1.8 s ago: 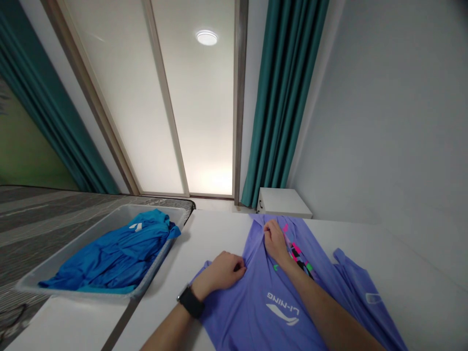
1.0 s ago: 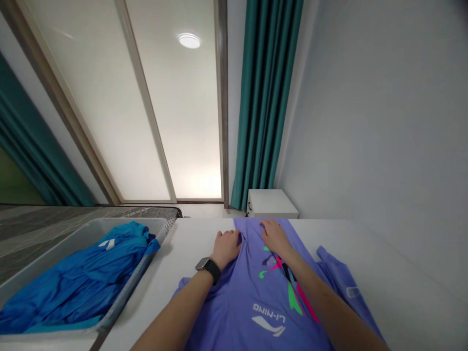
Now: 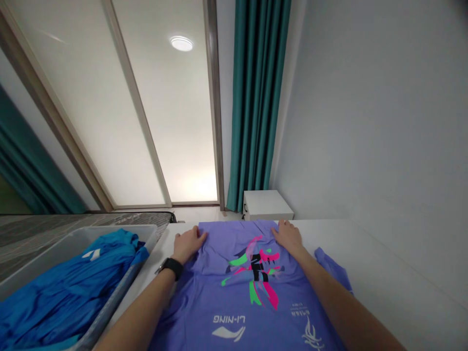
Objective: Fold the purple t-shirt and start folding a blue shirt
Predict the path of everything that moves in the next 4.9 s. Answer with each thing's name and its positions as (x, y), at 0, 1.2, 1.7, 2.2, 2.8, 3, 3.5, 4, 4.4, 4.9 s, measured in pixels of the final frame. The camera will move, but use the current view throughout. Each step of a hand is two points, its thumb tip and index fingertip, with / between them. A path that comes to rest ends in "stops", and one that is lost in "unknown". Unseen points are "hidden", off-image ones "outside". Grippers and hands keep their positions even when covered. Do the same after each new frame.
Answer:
purple t-shirt: (256, 283) (244, 270) (243, 271) (238, 275) (234, 252) (237, 261) (234, 244) (238, 283) (238, 280) (238, 277)
left hand: (205, 233)/(199, 238) (188, 232)/(188, 228) (183, 246)/(183, 242) (181, 251)/(185, 242) (174, 230)/(173, 237) (180, 257)/(174, 260) (174, 249)/(173, 249) (163, 281)/(170, 275) (191, 248)/(190, 234) (188, 235)/(189, 228)
right hand: (274, 227)/(276, 224) (281, 247)/(274, 231) (297, 263)/(292, 242) (290, 243)/(281, 227) (287, 226)/(280, 217) (290, 253)/(278, 249) (289, 239)/(278, 237) (304, 276)/(295, 273) (280, 242)/(274, 231) (274, 237)/(273, 228)

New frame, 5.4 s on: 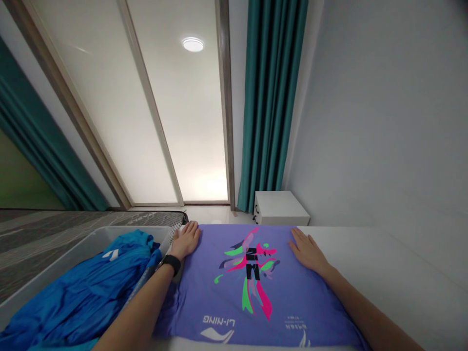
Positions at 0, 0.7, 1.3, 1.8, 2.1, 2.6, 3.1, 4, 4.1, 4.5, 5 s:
purple t-shirt: (253, 285) (254, 285) (250, 283) (246, 281) (245, 281) (246, 282) (247, 281) (247, 280) (248, 277) stops
left hand: (198, 230)/(198, 224) (208, 236)/(204, 226) (203, 234)/(202, 225) (204, 237)/(200, 227) (204, 238)/(200, 228) (203, 236)/(202, 227) (195, 238)/(193, 229) (215, 242)/(213, 231) (216, 241)/(214, 230) (235, 268)/(234, 250) (229, 320)/(238, 297)
right hand: (290, 243)/(291, 231) (301, 238)/(297, 229) (301, 232)/(296, 225) (299, 240)/(298, 230) (295, 238)/(291, 227) (291, 239)/(284, 227) (296, 240)/(293, 229) (285, 237)/(285, 226) (285, 235)/(284, 225) (265, 268)/(264, 250) (280, 312)/(268, 292)

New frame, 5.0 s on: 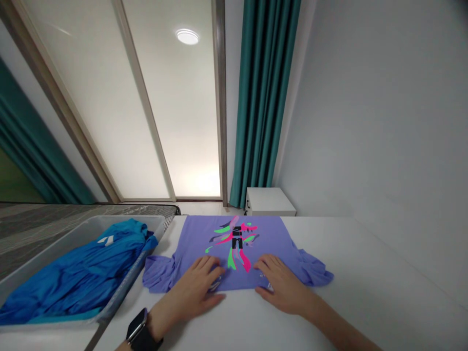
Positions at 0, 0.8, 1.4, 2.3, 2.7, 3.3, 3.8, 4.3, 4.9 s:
purple t-shirt: (237, 255) (237, 255) (238, 250) (243, 255) (249, 256) (250, 255) (251, 269) (236, 262) (237, 267)
left hand: (217, 292)/(226, 273) (161, 259)/(163, 246) (156, 276)/(170, 258) (162, 270)/(165, 269) (169, 266)/(177, 261) (218, 297)/(217, 302) (222, 267)/(225, 250) (202, 255)/(202, 239) (240, 300)/(247, 273)
right hand: (262, 284)/(253, 269) (326, 251)/(322, 243) (320, 268)/(312, 255) (310, 256)/(304, 260) (306, 251)/(299, 246) (290, 277)/(282, 280) (286, 270)/(280, 255) (263, 257)/(261, 242) (256, 299)/(252, 272)

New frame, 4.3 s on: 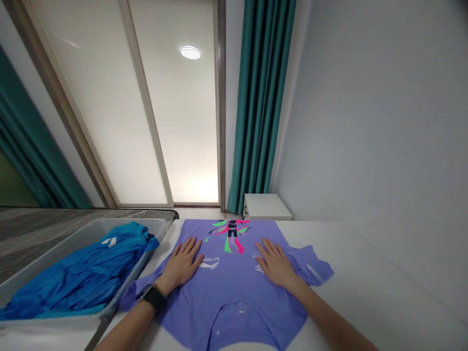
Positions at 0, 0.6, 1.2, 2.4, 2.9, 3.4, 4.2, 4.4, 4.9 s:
left hand: (202, 256)/(201, 242) (237, 298)/(244, 272) (258, 277)/(262, 264) (290, 263)/(293, 260) (288, 261)/(292, 259) (287, 238)/(295, 241) (310, 241)/(309, 244) (304, 240)/(303, 245) (299, 239)/(300, 247)
right hand: (259, 258)/(258, 244) (252, 297)/(249, 272) (278, 260)/(270, 250) (339, 260)/(332, 257) (310, 246)/(312, 252) (315, 256)/(314, 257) (319, 256)/(325, 265) (326, 251)/(331, 261) (333, 248)/(330, 254)

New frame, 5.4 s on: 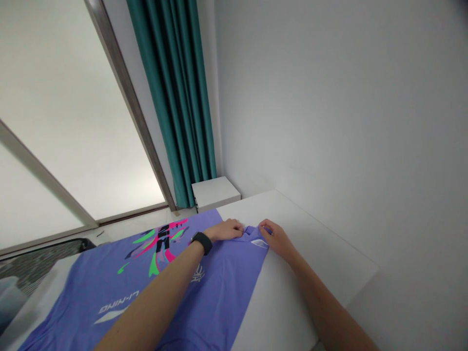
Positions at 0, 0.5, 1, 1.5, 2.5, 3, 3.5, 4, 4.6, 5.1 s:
left hand: (240, 234)/(239, 237) (235, 225)/(236, 226) (236, 223)/(243, 224) (248, 232)/(254, 234) (231, 216)/(234, 212) (224, 245)/(226, 230) (229, 263)/(228, 241) (256, 308)/(258, 274) (236, 268)/(237, 243) (253, 311)/(258, 277)
right hand: (260, 228)/(259, 230) (268, 231)/(261, 225) (262, 233)/(260, 233) (263, 231)/(259, 231) (265, 232)/(258, 218) (270, 236)/(259, 219) (273, 230)/(269, 225) (247, 241)/(244, 228) (277, 225)/(271, 223) (243, 246)/(234, 233)

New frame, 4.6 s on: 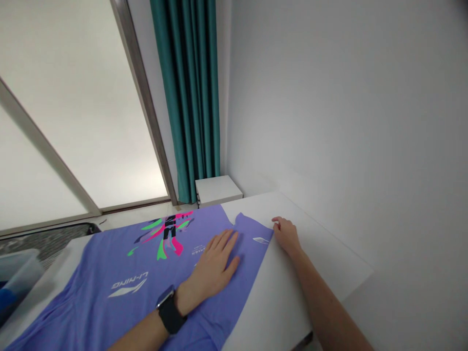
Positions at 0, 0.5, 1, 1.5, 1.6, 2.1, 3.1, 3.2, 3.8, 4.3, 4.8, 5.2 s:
left hand: (239, 259)/(241, 236) (253, 299)/(259, 270) (251, 286)/(256, 260) (220, 261)/(222, 239) (221, 262)/(224, 239) (224, 267)/(229, 244) (198, 245)/(203, 247) (197, 245)/(203, 248) (197, 243)/(203, 244) (209, 229)/(206, 226) (205, 229)/(204, 228) (198, 234)/(201, 226)
right hand: (278, 224)/(273, 222) (245, 241)/(237, 228) (279, 226)/(274, 224) (270, 231)/(272, 233) (271, 230)/(271, 232) (272, 228)/(268, 224) (224, 214)/(219, 210) (214, 215)/(209, 212) (248, 212)/(241, 213) (235, 220)/(235, 220) (232, 217)/(231, 211) (222, 218)/(219, 212)

